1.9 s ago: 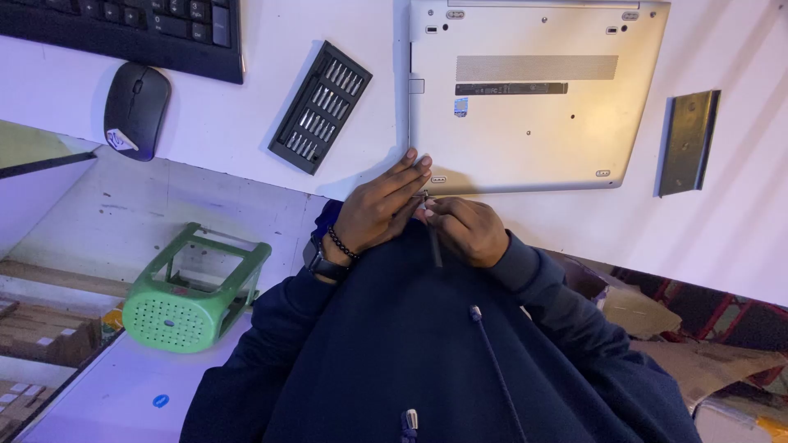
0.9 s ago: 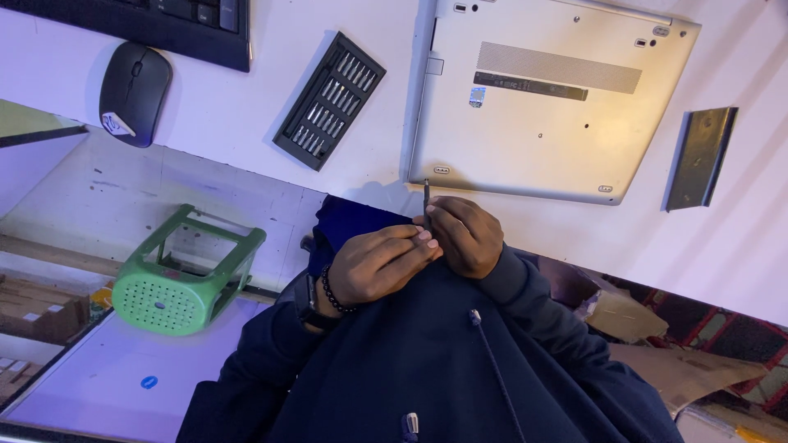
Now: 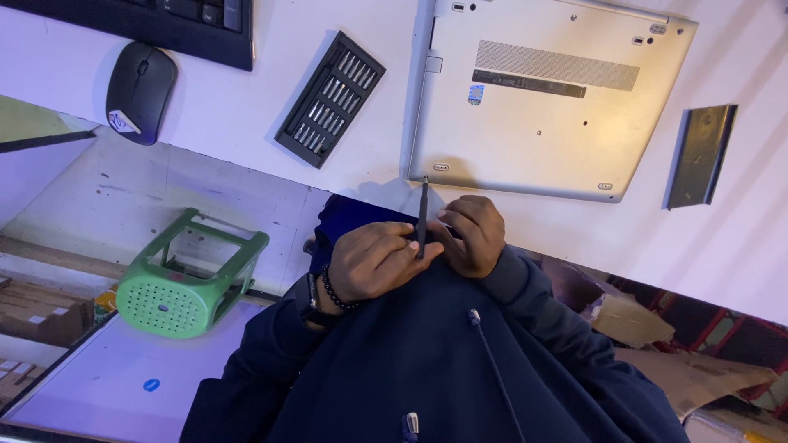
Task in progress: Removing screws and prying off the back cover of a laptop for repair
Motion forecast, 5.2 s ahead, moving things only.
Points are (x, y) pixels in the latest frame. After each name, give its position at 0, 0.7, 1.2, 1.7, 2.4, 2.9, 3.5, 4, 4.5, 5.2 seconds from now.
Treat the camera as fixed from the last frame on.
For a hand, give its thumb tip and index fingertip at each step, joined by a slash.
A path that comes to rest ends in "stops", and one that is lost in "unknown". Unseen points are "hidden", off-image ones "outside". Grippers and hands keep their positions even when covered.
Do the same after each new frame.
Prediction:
black precision screwdriver: (422, 219) (427, 217) (433, 217) (434, 220) (436, 208) (514, 210) (611, 205) (630, 193) (687, 166) (690, 160)
left hand: (433, 249)/(419, 246) (429, 260)/(444, 251) (453, 284)/(437, 245) (453, 257)/(441, 236) (463, 233)/(448, 234) (428, 191)/(428, 179) (429, 180)/(426, 179) (427, 185)/(423, 190) (429, 185)/(424, 191) (435, 171)/(422, 140)
right hand: (429, 223)/(439, 211) (427, 224)/(421, 202) (441, 229)/(425, 209) (435, 228)/(431, 209) (430, 235)/(429, 210) (504, 200)/(506, 199) (604, 203)/(608, 195) (622, 190)/(629, 181) (679, 163)/(691, 154) (695, 166)/(684, 145)

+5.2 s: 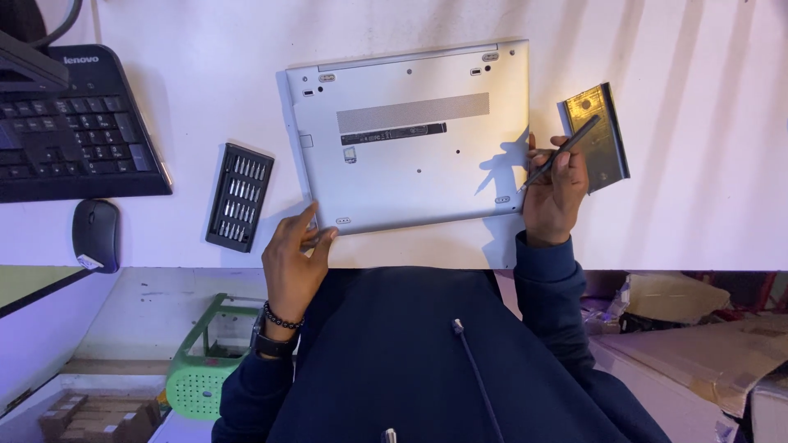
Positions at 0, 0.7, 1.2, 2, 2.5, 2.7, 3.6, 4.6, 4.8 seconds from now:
silver laptop: (411, 139) (397, 185) stops
black precision screwdriver: (563, 150) (548, 190) (534, 119) (507, 118) (495, 110) (493, 121) hidden (508, 113) (505, 136)
left hand: (332, 230)/(313, 207) (325, 229)/(313, 217) (448, 201)/(447, 172) (447, 198)/(451, 169) (445, 197)/(448, 169) (445, 198)/(446, 171) (489, 128)/(520, 115) (523, 104)/(501, 106) (519, 131)/(550, 93)
right hand: (567, 156)/(555, 138) (569, 186)/(562, 173) (524, 118)/(535, 112) (491, 114)/(508, 112) (477, 107)/(493, 106) (470, 114)/(491, 113) (497, 129)/(500, 125) (482, 114)/(491, 122) (497, 117)/(487, 125)

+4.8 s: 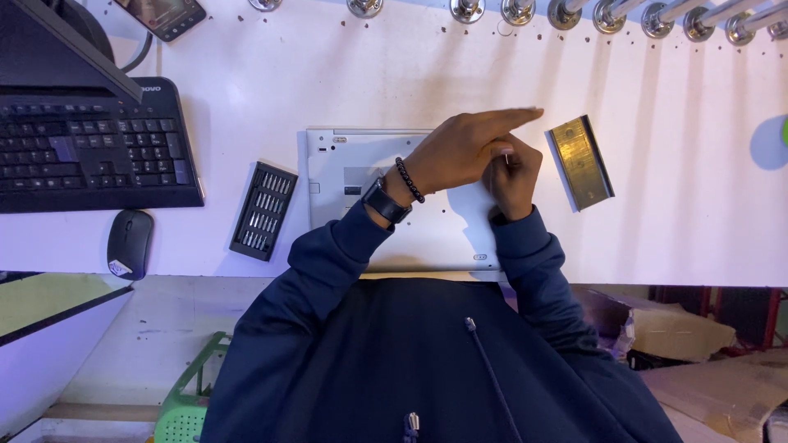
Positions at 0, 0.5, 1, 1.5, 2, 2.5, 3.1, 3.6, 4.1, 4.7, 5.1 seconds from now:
black precision screwdriver: (504, 155) (511, 141) (509, 147) (507, 152) (505, 158) hidden hidden hidden (505, 141) (530, 146) (528, 136)
left hand: (515, 145)/(539, 114) (529, 149)/(524, 113) (527, 140)/(499, 129) (528, 143)/(510, 135) (512, 145)/(528, 139) (501, 150)/(526, 135) (503, 150)/(531, 133) (519, 150)/(532, 118) (515, 156)/(500, 122) (371, 209)/(359, 181) (385, 234)/(366, 198)
right hand: (496, 143)/(488, 150) (489, 141)/(488, 150) (485, 138)/(494, 156) (483, 145)/(490, 133) (488, 147)/(486, 148) (487, 149)/(480, 148) (490, 157)/(482, 156) (486, 155)/(489, 156) (492, 141)/(501, 151) (519, 154)/(522, 147) (521, 138)/(521, 132)

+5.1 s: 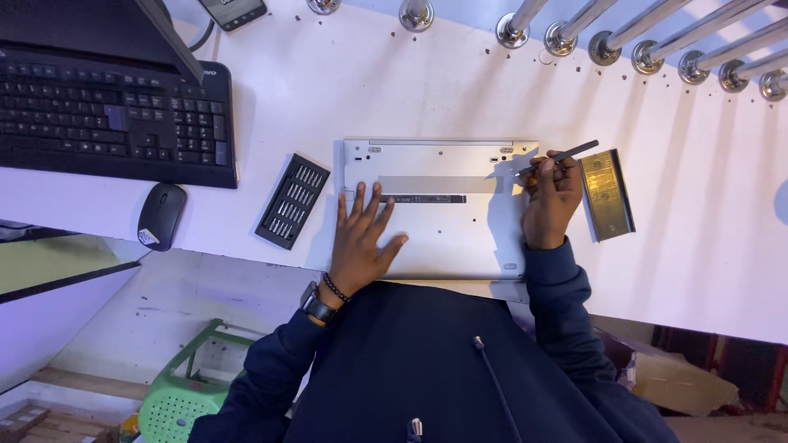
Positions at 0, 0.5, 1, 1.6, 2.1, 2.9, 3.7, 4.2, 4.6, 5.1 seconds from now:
silver laptop: (438, 208) (462, 207) stops
black precision screwdriver: (558, 158) (474, 149) (399, 142) (386, 158) hidden hidden hidden (387, 145) stops
left hand: (407, 236)/(395, 198) (398, 237)/(399, 231) (396, 221)/(398, 209) (395, 215)/(396, 209) (391, 154)/(407, 130) (379, 145)/(410, 133) (392, 155)/(401, 145) (415, 160)/(397, 128) (387, 149)/(413, 147) (417, 139)/(388, 143)
right hand: (551, 159)/(551, 153) (455, 159)/(468, 149) (390, 151)/(391, 140) (382, 161)/(381, 158) (399, 164)/(399, 166) (390, 152)/(395, 153) (392, 159)/(386, 161) (382, 153)/(391, 148) (380, 152)/(364, 140) (390, 150)/(392, 149)

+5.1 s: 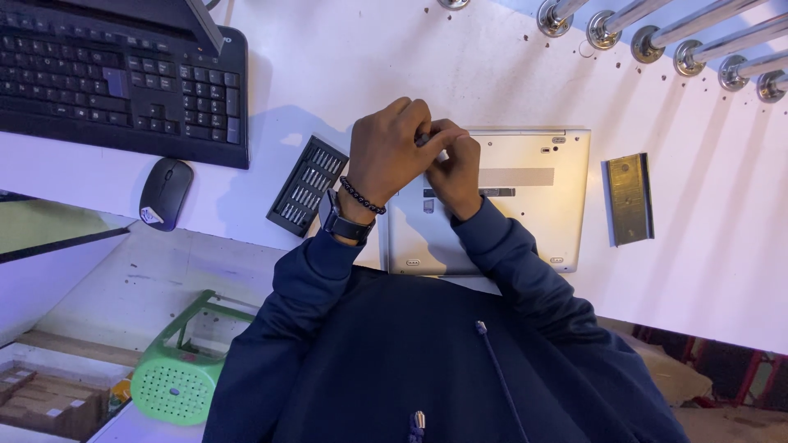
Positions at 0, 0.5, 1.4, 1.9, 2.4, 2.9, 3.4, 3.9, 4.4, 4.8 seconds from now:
black precision screwdriver: (422, 138) (417, 142) (419, 137) (415, 132) (420, 141) (429, 138) (422, 138) (427, 142) (464, 143) (621, 188)
left hand: (456, 134)/(425, 136) (445, 142)/(436, 132) (445, 136)/(418, 134) (434, 137)/(411, 132) (415, 140)/(438, 122) (446, 147)/(432, 93) (429, 142)/(434, 103) (424, 146)/(439, 118) (438, 165)/(411, 106) (431, 218)/(417, 178)
right hand: (418, 141)/(421, 140) (416, 146)/(422, 122) (421, 141)/(420, 138) (426, 136)/(424, 122) (428, 145)/(417, 138) (419, 147)/(423, 129) (416, 151)/(417, 121) (424, 151)/(414, 143) (445, 161)/(447, 142) (602, 203)/(611, 191)

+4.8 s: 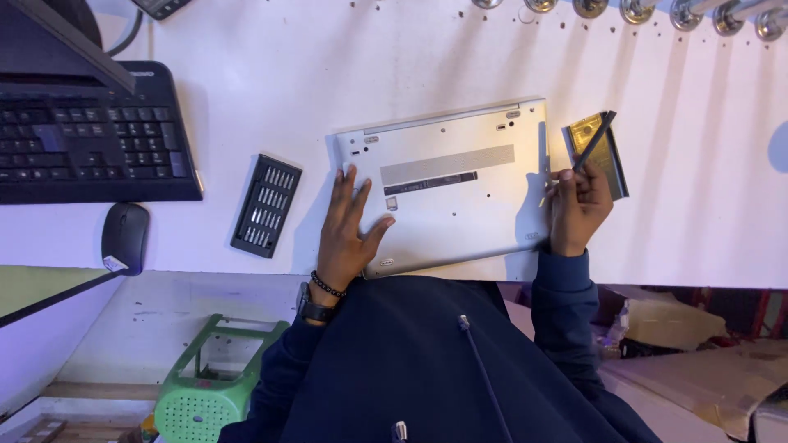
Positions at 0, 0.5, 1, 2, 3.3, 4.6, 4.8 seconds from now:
silver laptop: (447, 188) (431, 194) (436, 196) (433, 200) (430, 207) stops
black precision screwdriver: (582, 155) (568, 180) (564, 164) (547, 170) stops
left hand: (393, 219)/(371, 181) (374, 212)/(365, 182) (402, 194)/(399, 171) (425, 167)/(400, 137) (426, 140)/(401, 145) (419, 131)/(405, 140) (420, 133)/(407, 144)
right hand: (568, 172)/(577, 158) (547, 205)/(546, 187) (557, 181)/(562, 173) (476, 163)/(498, 131) (435, 141)/(460, 138) (449, 128)/(459, 137) (447, 133)/(457, 135)

